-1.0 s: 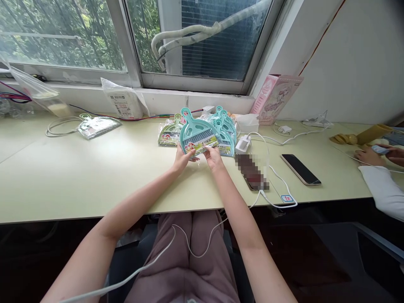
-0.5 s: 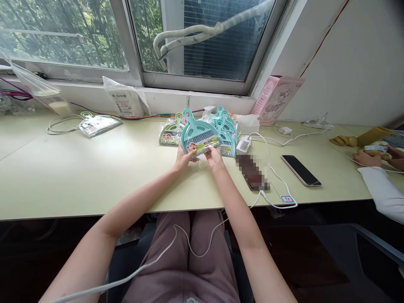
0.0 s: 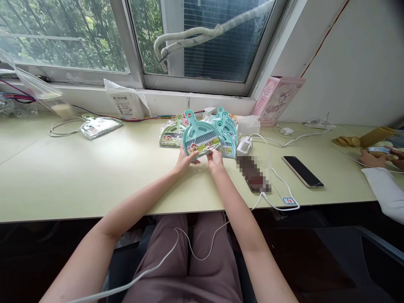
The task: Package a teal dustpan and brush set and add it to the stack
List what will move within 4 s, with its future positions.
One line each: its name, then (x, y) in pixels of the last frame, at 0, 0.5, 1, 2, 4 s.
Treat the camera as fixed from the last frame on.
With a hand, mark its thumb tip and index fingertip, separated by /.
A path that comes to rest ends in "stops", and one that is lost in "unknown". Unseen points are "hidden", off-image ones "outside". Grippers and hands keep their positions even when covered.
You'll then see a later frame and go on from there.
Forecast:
teal dustpan and brush set in clear bag: (201, 138) (204, 136) (200, 136) (185, 138) (195, 135)
left hand: (200, 151)/(190, 145) (196, 146)/(197, 146) (198, 151)/(193, 148) (176, 146)/(175, 140) (188, 146)/(187, 139)
right hand: (208, 148)/(212, 142) (211, 147)/(215, 142) (206, 145)/(209, 143) (204, 144)/(200, 142) (212, 141)/(210, 145)

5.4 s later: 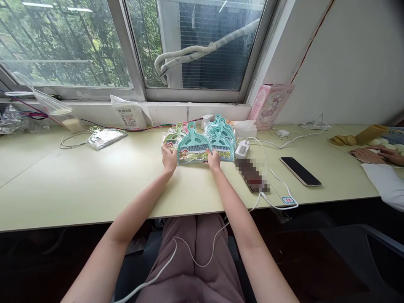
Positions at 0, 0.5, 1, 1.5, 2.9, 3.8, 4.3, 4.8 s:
teal dustpan and brush set in clear bag: (193, 147) (187, 149) (192, 148) (210, 146) (225, 145) stops
green dustpan and brush set in clear bag: (106, 138) (106, 138) (106, 138) (106, 138) (106, 138) (106, 138) (107, 136) (121, 151)
left hand: (177, 147)/(174, 141) (183, 144)/(174, 132) (164, 139)/(162, 138) (183, 149)/(184, 147) (187, 154)/(188, 157) (150, 146)/(150, 144) (113, 146)/(108, 142) (121, 168)/(125, 162)
right hand: (206, 148)/(205, 150) (195, 150)/(195, 155) (208, 144)/(205, 150) (225, 145)/(230, 147) (211, 145)/(209, 141) (177, 168)/(184, 171) (174, 169)/(181, 173) (173, 171)/(180, 174)

